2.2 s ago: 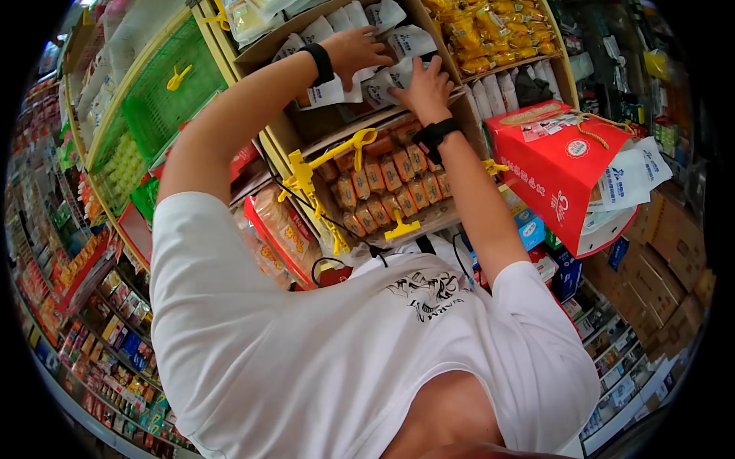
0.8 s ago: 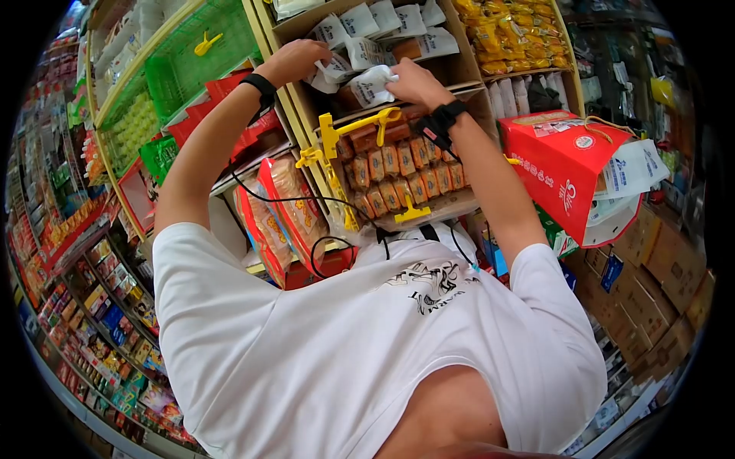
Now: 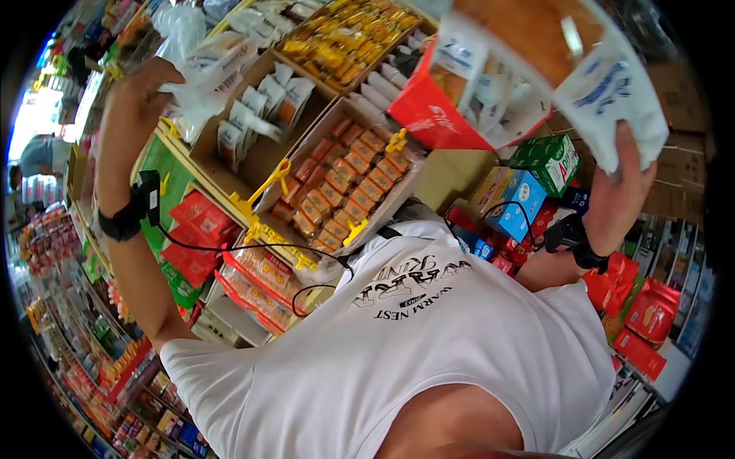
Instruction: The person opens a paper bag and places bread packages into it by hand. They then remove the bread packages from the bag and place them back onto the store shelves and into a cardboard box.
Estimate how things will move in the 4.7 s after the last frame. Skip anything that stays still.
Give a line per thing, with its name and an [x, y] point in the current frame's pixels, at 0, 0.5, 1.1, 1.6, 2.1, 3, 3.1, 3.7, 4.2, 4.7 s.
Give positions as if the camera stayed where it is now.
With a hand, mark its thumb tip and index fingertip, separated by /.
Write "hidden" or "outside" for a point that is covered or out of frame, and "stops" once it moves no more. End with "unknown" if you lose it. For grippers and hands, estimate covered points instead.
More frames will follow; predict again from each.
bunch of white bread packages: [563, 63] [509, 69] [536, 72] [382, 18] [349, 14] [338, 33] stops
bunch of white bread packages: [212, 78] [283, 15] outside [321, 7] [302, 31] stops
white bread package: hidden hidden hidden hidden hidden hidden hidden hidden [212, 145] [269, 55]
left hand: [161, 94]/[173, 75] outside outside [269, 68]/[276, 57] [207, 153]/[208, 140] [233, 120]/[258, 96] [235, 120]/[259, 99] [222, 135]/[229, 134] [185, 129]/[195, 114] [230, 36]/[246, 12]
right hand: [614, 120]/[621, 104] [547, 118]/[551, 110] [573, 115]/[577, 105] [412, 43]/[419, 26] [335, 37]/[349, 28] [268, 98]/[283, 67] [269, 98]/[285, 70] [275, 95]/[285, 91] [262, 89]/[271, 90] [344, 47]/[347, 41]

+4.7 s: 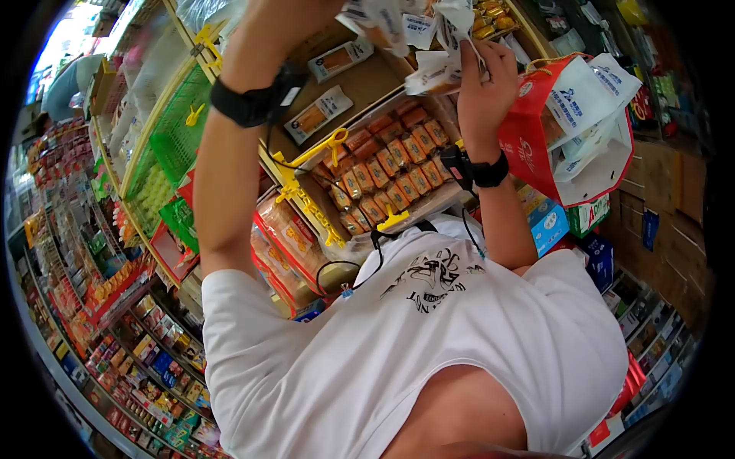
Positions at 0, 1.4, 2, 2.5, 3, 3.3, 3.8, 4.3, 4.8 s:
white bread package: [318, 114] [318, 114] [318, 114] [318, 114] [318, 114] [323, 113] [316, 109] [316, 89] [378, 77]
white bread package: [341, 57] [341, 57] [341, 57] [341, 57] [341, 57] [344, 60] [328, 67] [358, 54] [380, 68]
white bread package: [373, 21] [347, 194] [350, 184] [349, 170] stops
left hand: outside [199, 160]/[204, 128] [179, 312]/[166, 283] [205, 122]/[212, 106] [313, 108]/[313, 100] [315, 105]/[316, 101] [303, 103]/[306, 96] [302, 78]/[302, 73] [365, 81]/[368, 70]
right hand: [466, 47]/[470, 41] [345, 119]/[338, 94] [377, 180]/[365, 171] [375, 119]/[379, 113] [341, 40]/[349, 43] [376, 63]/[365, 58] [355, 63]/[349, 53] [360, 49]/[370, 43] [389, 70]/[395, 66]

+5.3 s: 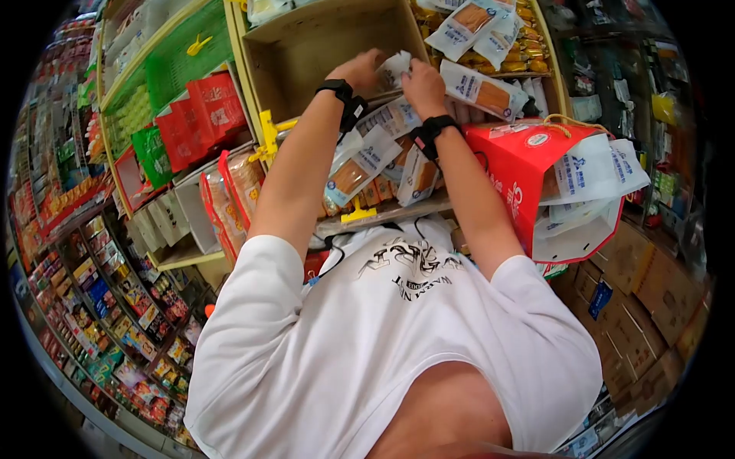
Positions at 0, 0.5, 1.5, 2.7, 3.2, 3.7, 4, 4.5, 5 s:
white bread package: [348, 149] [333, 148] [356, 167] [377, 33] [410, 31] [399, 35] [392, 42] [353, 41] [353, 41]
white bread package: [362, 166] [362, 166] [362, 166] [362, 166] [362, 166] [362, 166] [364, 167] [353, 113] [302, 47]
left hand: [378, 75]/[379, 58] [342, 162]/[337, 143] [368, 176]/[374, 144] [379, 4]/outside [403, 57]/[399, 32] [391, 90]/[379, 69] [372, 177]/[361, 134] [370, 144]/[340, 83] [309, 41]/[285, 21]
right hand: [400, 73]/[408, 69] [406, 72]/[412, 69] [397, 70]/[411, 70] [399, 76]/[411, 51] [409, 69]/[421, 53] [393, 63]/[394, 50] [392, 62]/[396, 58] [396, 66]/[400, 65] [372, 43]/[373, 34]

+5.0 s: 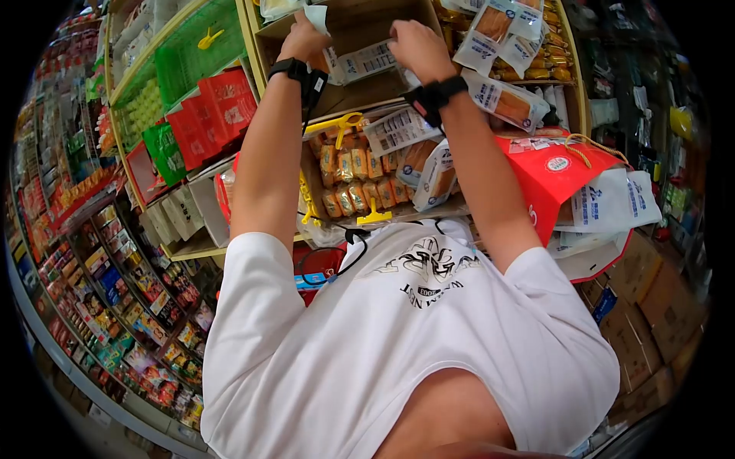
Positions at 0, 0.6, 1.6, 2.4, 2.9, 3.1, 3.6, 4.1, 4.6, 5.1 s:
white bread package: [365, 61] [357, 44] [385, 41] [389, 70] [386, 59] [399, 46] hidden hidden hidden hidden
white bread package: [322, 40] [302, 47] [422, 63] hidden hidden hidden hidden hidden hidden hidden
white bread package: [400, 130] [400, 130] [400, 130] [422, 125] [420, 141] [349, 37] [414, 17] [414, 15] [415, 13] [416, 7]
white bread package: [436, 177] [436, 177] [436, 177] [436, 177] [436, 177] [436, 177] [436, 177] [436, 177] [439, 172] [352, 7]
left hand: [329, 35]/[303, 13] [303, 49]/[282, 32] [408, 68]/[408, 41] [419, 142]/[408, 111] [408, 164]/[405, 117] [382, 76]/[342, 28] [416, 32]/[411, 10] [388, 18]/[391, 14] [447, 152]/[433, 146] outside/[318, 11]
right hand: [397, 42]/[398, 31] [347, 62]/[334, 51] [417, 46]/[401, 26] [406, 52]/[409, 34] [409, 53]/[409, 37] [409, 54]/[410, 39] [420, 31]/[422, 21] [405, 25]/[408, 23] stops

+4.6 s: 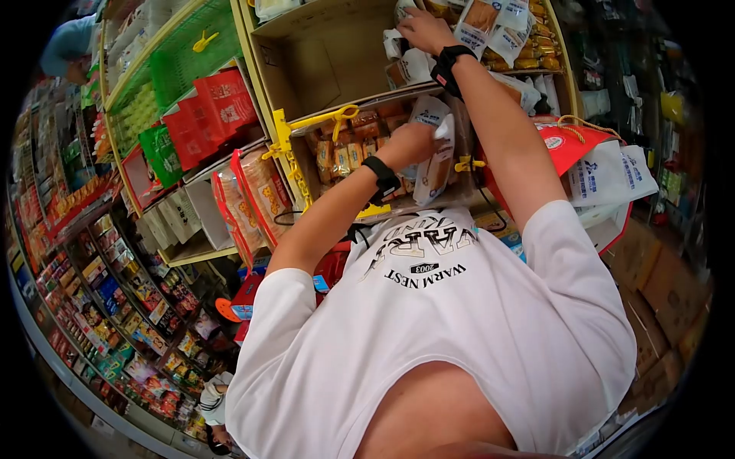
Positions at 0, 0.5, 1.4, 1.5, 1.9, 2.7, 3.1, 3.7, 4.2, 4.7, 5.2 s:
white bread package: [435, 161] outside [339, 6] [351, 6] [385, 2] [376, 1] [376, 1] [376, 1] [373, 4] [384, 1] hidden
left hand: [442, 141]/[428, 137] outside/[314, 6] [344, 17]/[332, 32] [355, 20]/[344, 28] [391, 30]/[388, 19] [345, 38]/[341, 45] [409, 29]/[404, 31] [396, 27]/[384, 14] [377, 28]/[369, 6] [389, 9]/outside [401, 21]/[391, 3]
right hand: [401, 23]/[398, 18] [400, 17]/[398, 17] [400, 24]/[401, 20] [400, 24]/[399, 16] [407, 23]/[390, 5] [404, 25]/[392, 9] [407, 20]/[394, 5] [394, 21]/[392, 4] [418, 34]/[417, 19] [446, 104]/[447, 92] [459, 133]/[459, 124]

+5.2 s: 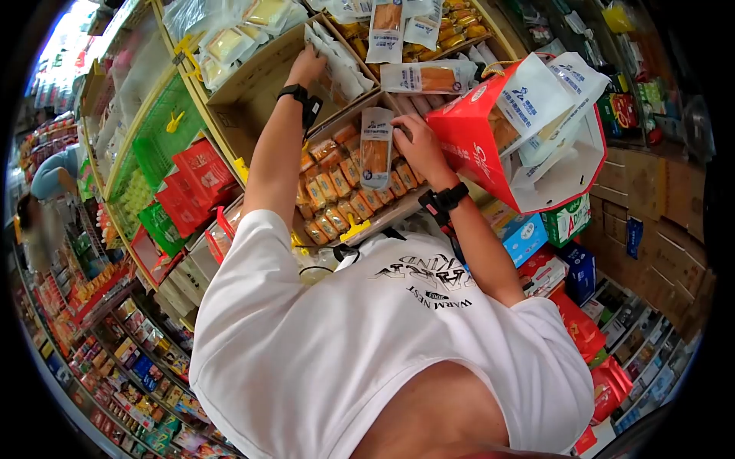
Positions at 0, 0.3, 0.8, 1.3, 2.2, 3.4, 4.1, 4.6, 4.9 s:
white bread package: [376, 148] [376, 148] [376, 148] [373, 134] [302, 89] [334, 93] stops
white bread package: [427, 78] [427, 78] [427, 78] [427, 78] [427, 78] [440, 77] [321, 80] [284, 89] [248, 100]
left hand: [324, 52]/[312, 40] [322, 59]/[310, 39] [314, 65]/[306, 50] [374, 157]/[364, 137] [297, 77]/[301, 73] [420, 82]/[426, 64] [325, 74]/[325, 69] [298, 100]/[293, 98] [269, 79]/[268, 82]
right hand: [398, 127]/[395, 120] [398, 134]/[396, 127] [373, 149]/[391, 113] [365, 133]/[376, 127] [357, 131]/[362, 121] [394, 157]/[392, 151] [349, 109]/[350, 88] [298, 83]/[289, 89] [295, 82]/[289, 93]

